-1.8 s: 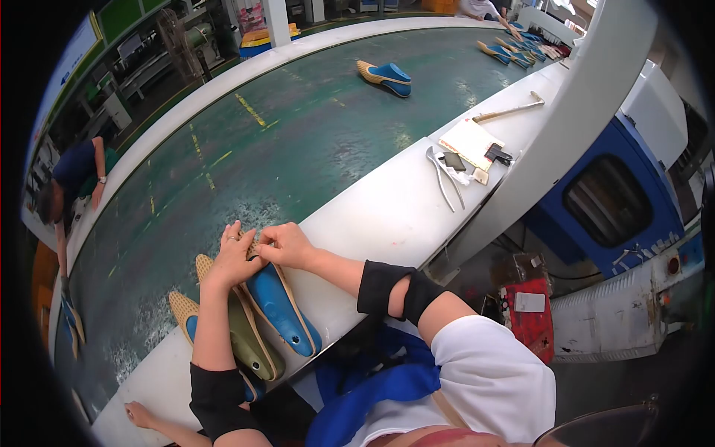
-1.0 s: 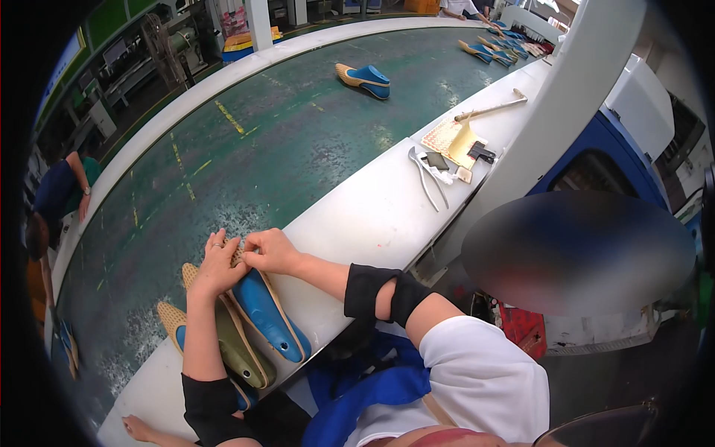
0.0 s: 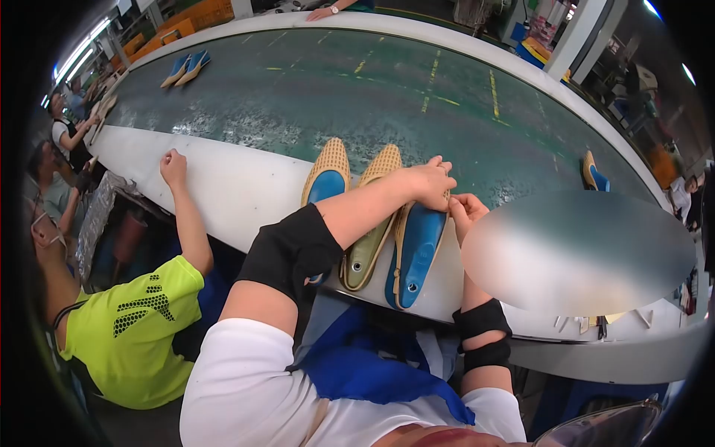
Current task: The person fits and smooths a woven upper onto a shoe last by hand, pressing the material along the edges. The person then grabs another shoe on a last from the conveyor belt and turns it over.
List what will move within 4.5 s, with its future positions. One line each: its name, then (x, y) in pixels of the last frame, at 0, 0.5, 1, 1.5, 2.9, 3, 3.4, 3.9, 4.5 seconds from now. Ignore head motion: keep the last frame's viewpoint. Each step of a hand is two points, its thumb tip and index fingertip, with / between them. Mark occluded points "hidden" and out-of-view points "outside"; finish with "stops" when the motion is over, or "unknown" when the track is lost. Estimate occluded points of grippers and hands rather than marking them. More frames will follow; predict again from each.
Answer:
woven tan shoe on blue last: (418, 244) (419, 245) (420, 245) (421, 245) (431, 247) (434, 248) (441, 250) (447, 251) (450, 252)
right hand: (453, 199)/(451, 200) (455, 200)/(453, 201) (456, 200)/(455, 202) (458, 200)/(456, 203) (468, 203)/(465, 204) (471, 204)/(467, 205) (476, 206)/(474, 208) (482, 208)/(480, 210) (484, 208)/(481, 210)

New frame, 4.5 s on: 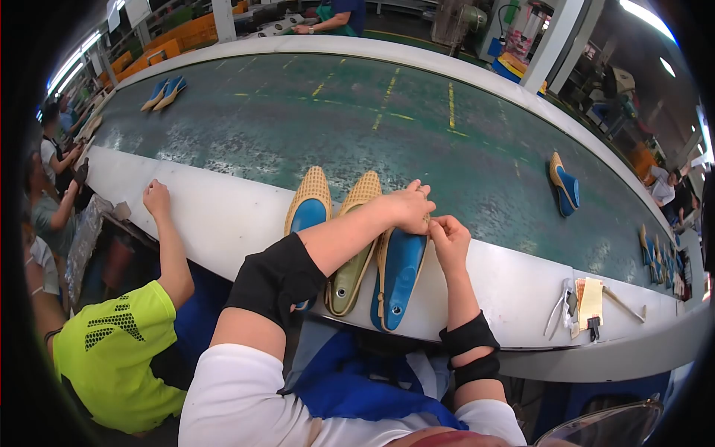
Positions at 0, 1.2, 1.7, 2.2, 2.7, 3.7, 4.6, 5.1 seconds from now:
woven tan shoe on blue last: (401, 268) (406, 270) (415, 272) (419, 273) stops
right hand: (434, 222)/(432, 224) (438, 224)/(437, 226) (447, 228)/(445, 229) (451, 231)/(448, 231) stops

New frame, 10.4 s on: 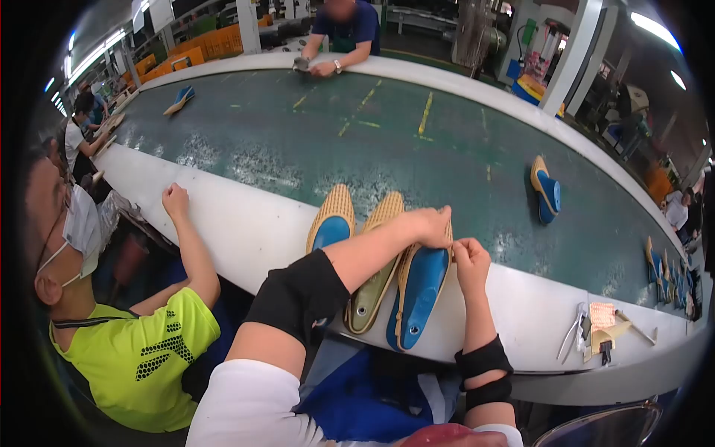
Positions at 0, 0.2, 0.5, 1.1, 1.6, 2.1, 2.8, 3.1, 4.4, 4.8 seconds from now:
left hand: (450, 243)/(446, 204) (450, 244)/(446, 206) (450, 246)/(446, 208) (452, 245)/(447, 207) (452, 246)/(447, 207) (450, 247)/(447, 207) (451, 247)/(448, 207) (451, 246)/(448, 208) (451, 244)/(455, 217) (452, 246)/(456, 218)

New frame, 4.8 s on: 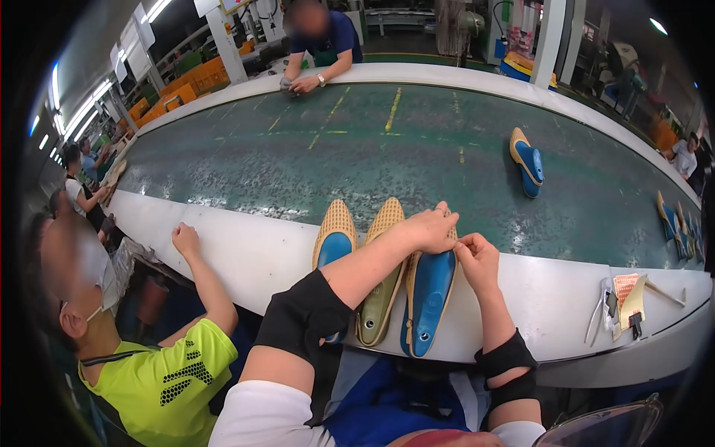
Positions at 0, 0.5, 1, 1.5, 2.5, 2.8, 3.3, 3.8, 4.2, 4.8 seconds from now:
woven tan shoe on blue last: (430, 291) (430, 289) (424, 291) (423, 291) (424, 291) (425, 291) (424, 291) (424, 293) (421, 292) (416, 295)

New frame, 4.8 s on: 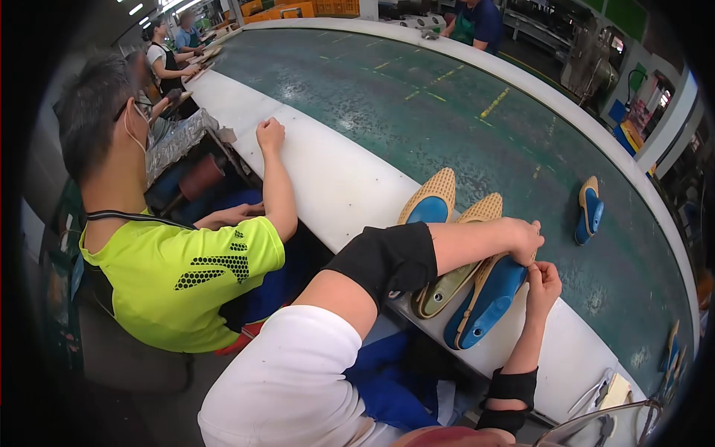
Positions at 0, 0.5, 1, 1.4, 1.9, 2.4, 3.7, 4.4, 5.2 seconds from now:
woven tan shoe on blue last: (492, 293) (492, 294) (492, 299) (499, 300) (505, 297) stops
left hand: (528, 264)/(534, 242) (528, 265)/(535, 244) (526, 272)/(534, 251) (532, 272)/(542, 248) (537, 272)/(547, 247) (538, 272)/(549, 246) (579, 291)/(585, 276) unknown
right hand: (535, 263)/(534, 266) (534, 267)/(533, 268) (532, 273)/(532, 273) (536, 274)/(535, 274) (540, 275)/(540, 276) (542, 276)/(542, 276) (564, 274)/(556, 274) stops

